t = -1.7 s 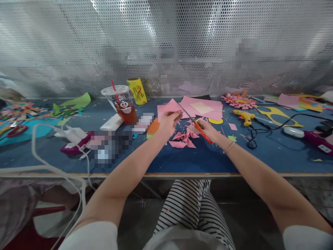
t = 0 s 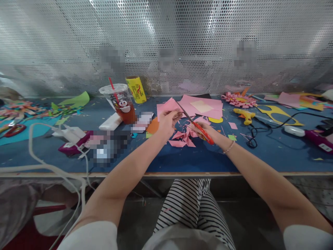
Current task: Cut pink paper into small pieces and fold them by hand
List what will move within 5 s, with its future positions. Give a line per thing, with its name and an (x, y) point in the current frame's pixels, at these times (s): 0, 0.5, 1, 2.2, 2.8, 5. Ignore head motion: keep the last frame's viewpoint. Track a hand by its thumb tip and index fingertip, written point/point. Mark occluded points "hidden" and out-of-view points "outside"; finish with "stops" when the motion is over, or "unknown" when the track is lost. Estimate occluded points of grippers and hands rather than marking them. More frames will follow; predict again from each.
scissors with red and yellow handles: (195, 123) (194, 123) (194, 123) (195, 121) (208, 112) hidden
small pink paper piece: (172, 107) (172, 107) (172, 107) (176, 109) (189, 121) (179, 110)
left hand: (179, 111)/(177, 111) (178, 110)/(177, 110) (178, 110)/(177, 110) (182, 111)/(182, 112) (186, 125)/(191, 116) (184, 112)/(183, 112)
right hand: (189, 127)/(193, 130) (189, 126)/(196, 131) (190, 126)/(196, 131) (193, 122)/(199, 130) (197, 118)/(202, 121) unknown

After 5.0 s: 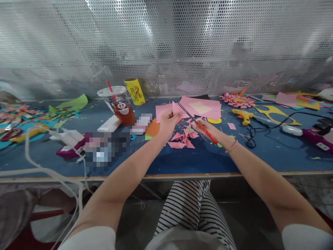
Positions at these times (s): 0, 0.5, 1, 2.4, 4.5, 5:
left hand: (183, 113)/(182, 113) (183, 113)/(182, 113) (184, 113)/(182, 115) (187, 115)/(182, 119) (182, 111)/(177, 118) (182, 112)/(179, 118)

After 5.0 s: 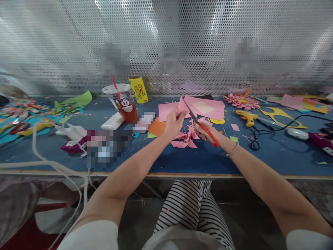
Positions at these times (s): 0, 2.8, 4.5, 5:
small pink paper piece: (183, 108) (185, 109) (189, 114) (189, 114)
left hand: (186, 111)/(182, 117) (186, 110)/(184, 119) (191, 115)/(186, 123) (193, 116)/(187, 124)
right hand: (192, 127)/(199, 131) (195, 125)/(202, 135) (197, 121)/(201, 134) (198, 122)/(201, 134)

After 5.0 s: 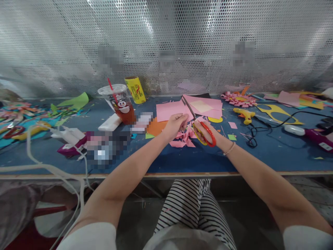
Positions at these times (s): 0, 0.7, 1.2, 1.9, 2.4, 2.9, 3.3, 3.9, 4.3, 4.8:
scissors with red and yellow handles: (196, 120) (201, 116) (208, 122) stops
small pink paper piece: (186, 114) (188, 114) (188, 117) (196, 120) (196, 119) (193, 120) (194, 120) (193, 120) (194, 122) (195, 125)
left hand: (189, 115)/(184, 124) (189, 115)/(185, 121) (188, 118)/(185, 122) (193, 123)/(192, 122) (196, 124)/(191, 121) unknown
right hand: (195, 121)/(198, 133) (195, 119)/(202, 126) (206, 118)/(208, 118) (195, 122)/(201, 125) (194, 126)/(201, 125) (195, 123)/(201, 121) (198, 120)/(200, 116) (198, 120)/(199, 116) (199, 120)/(198, 117) (199, 119)/(197, 121)

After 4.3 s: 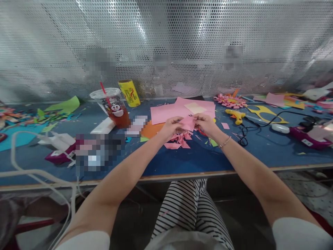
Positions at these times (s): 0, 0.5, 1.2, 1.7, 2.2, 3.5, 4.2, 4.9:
left hand: (185, 126)/(185, 120) (189, 128)/(187, 126) (188, 125)/(187, 127) (188, 123)/(185, 127) (183, 119)/(182, 123) (184, 126)/(183, 124) (182, 123)/(183, 122) (185, 122)/(184, 124)

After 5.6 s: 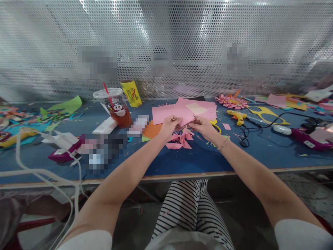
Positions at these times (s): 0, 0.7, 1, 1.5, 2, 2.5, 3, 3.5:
left hand: (184, 119)/(179, 121) (188, 123)/(185, 124) (187, 126)/(186, 120) (189, 127)/(188, 124) (186, 123)/(183, 123) (182, 124)/(185, 122) (188, 124)/(184, 119) (188, 124)/(185, 119)
right hand: (189, 125)/(190, 123) (193, 119)/(191, 121) (192, 124)/(192, 124) (191, 124)/(196, 125) (192, 123)/(192, 123) (197, 122)/(192, 122) (191, 124)/(191, 119) (190, 125)/(190, 119)

